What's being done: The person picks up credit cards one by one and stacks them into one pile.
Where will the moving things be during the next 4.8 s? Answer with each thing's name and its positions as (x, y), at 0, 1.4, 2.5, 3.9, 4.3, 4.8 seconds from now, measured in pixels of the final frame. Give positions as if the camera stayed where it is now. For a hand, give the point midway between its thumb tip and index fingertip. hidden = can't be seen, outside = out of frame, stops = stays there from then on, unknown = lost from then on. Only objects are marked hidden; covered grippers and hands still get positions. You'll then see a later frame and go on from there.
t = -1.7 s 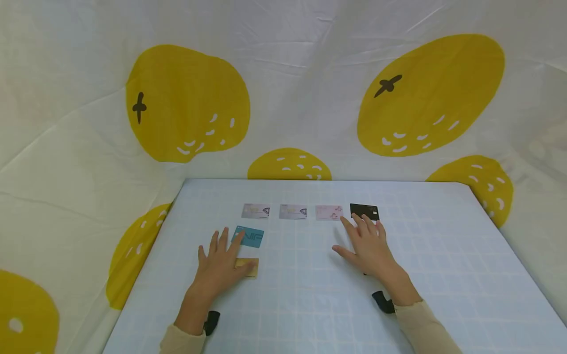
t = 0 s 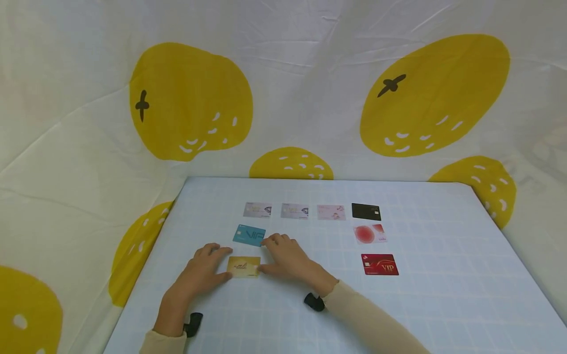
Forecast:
gold credit card: (243, 266) (243, 266) (243, 266) (268, 250) (286, 241) (306, 236)
left hand: (229, 266) (229, 267) (229, 267) (252, 248) (273, 238) (292, 233)
right hand: (257, 258) (255, 270) (256, 263) (281, 246) (300, 237) (320, 232)

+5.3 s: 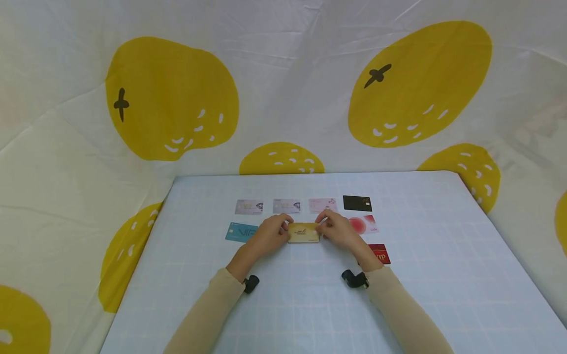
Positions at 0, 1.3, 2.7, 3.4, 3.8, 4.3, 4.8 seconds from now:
left hand: (290, 231) (292, 235) (275, 238) (236, 229) (229, 229) stops
right hand: (316, 227) (315, 229) (305, 230) (270, 227) (253, 230) (251, 235) (252, 236)

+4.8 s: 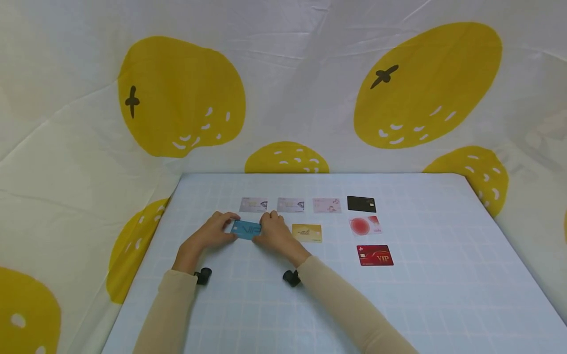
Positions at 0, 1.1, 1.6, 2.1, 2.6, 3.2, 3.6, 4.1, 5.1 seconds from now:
teal VIP card: (246, 230) (245, 230) (248, 230) (252, 228) (261, 227) (274, 227) (286, 227) (301, 229) (306, 231)
left hand: (235, 229) (234, 228) (234, 226) (238, 224) (246, 223) (259, 224) (270, 225) (284, 226) (293, 227)
right hand: (256, 234) (257, 227) (260, 225) (263, 223) (274, 220) (288, 221) (300, 221) (316, 222) (321, 224)

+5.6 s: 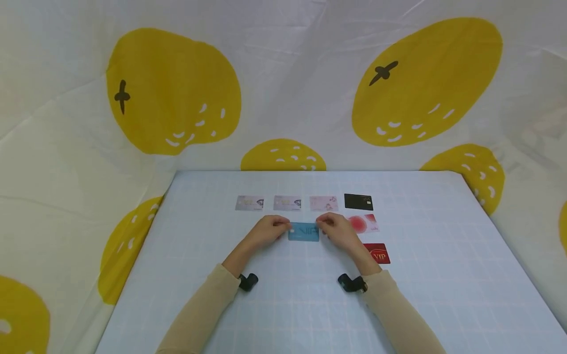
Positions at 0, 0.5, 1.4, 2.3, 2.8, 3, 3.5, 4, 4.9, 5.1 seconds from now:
left hand: (290, 226) (289, 226) (281, 226) (236, 204) (234, 198) (234, 199) stops
right hand: (317, 223) (316, 224) (315, 222) (279, 200) (264, 195) (261, 197) (260, 202) stops

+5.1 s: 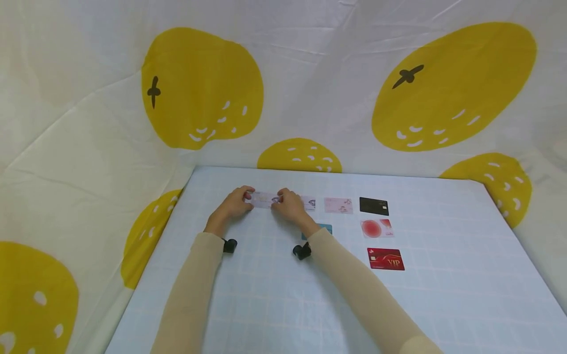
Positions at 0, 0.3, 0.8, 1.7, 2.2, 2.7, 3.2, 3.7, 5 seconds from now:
lavender card with diamond emblem: (265, 200) (264, 200) (269, 197) (295, 204) (312, 217) (319, 226) (319, 230) stops
left hand: (250, 199) (250, 199) (253, 193) (278, 198) (294, 208) (300, 215) (302, 220) (303, 224) (303, 228)
right hand: (274, 200) (274, 200) (280, 195) (309, 200) (328, 214) (334, 223) (334, 228) stops

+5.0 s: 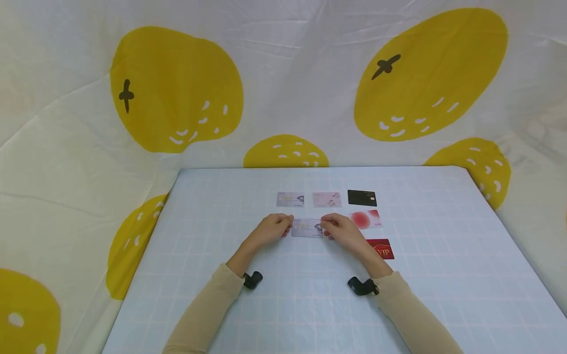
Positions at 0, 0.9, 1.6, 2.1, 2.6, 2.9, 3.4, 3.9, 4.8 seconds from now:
lavender card with diamond emblem: (291, 199) (291, 199) (291, 199) (289, 200) (290, 199) (290, 199) (290, 199) (291, 198) (300, 206)
left hand: (291, 226) (282, 201) (278, 198) (277, 199) (278, 199) (277, 199) (277, 198) (276, 193) (282, 203)
right hand: (321, 224) (310, 200) (301, 194) (301, 199) (301, 200) (301, 200) (301, 198) (302, 195) (314, 202)

